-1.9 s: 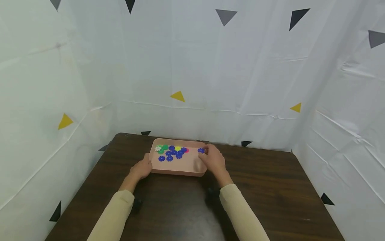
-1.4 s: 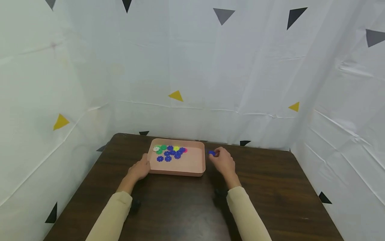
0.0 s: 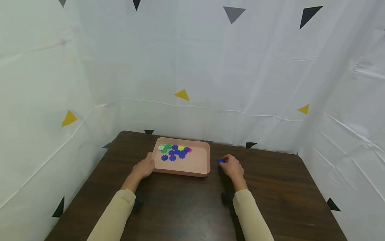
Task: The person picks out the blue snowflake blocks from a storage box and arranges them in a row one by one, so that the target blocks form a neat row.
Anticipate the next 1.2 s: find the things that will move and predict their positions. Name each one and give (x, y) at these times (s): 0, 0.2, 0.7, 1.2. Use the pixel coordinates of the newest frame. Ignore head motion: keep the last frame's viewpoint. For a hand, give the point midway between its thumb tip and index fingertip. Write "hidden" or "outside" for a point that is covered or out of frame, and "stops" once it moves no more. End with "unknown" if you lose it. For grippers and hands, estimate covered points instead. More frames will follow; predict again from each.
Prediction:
right hand: (222, 159) (222, 157) (215, 151) (200, 151)

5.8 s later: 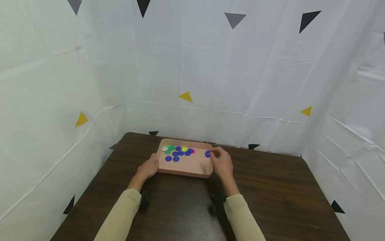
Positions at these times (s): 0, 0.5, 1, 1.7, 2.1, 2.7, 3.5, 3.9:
blue snowflake block: (208, 154) (217, 155) (225, 158) (238, 163) (235, 163) (230, 163) stops
right hand: (211, 150) (220, 151) (229, 155) (241, 160) (238, 160) (234, 160) (221, 149) (196, 150)

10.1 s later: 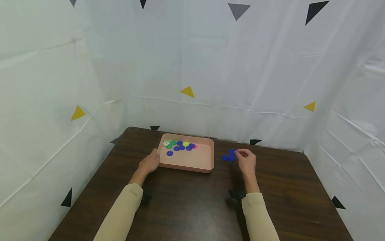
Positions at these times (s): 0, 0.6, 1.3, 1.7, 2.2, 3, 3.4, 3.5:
blue snowflake block: (232, 153) (240, 157) (241, 159) stops
right hand: (235, 150) (243, 154) (242, 156) (240, 156) (240, 156) (236, 150) (218, 144) (211, 144)

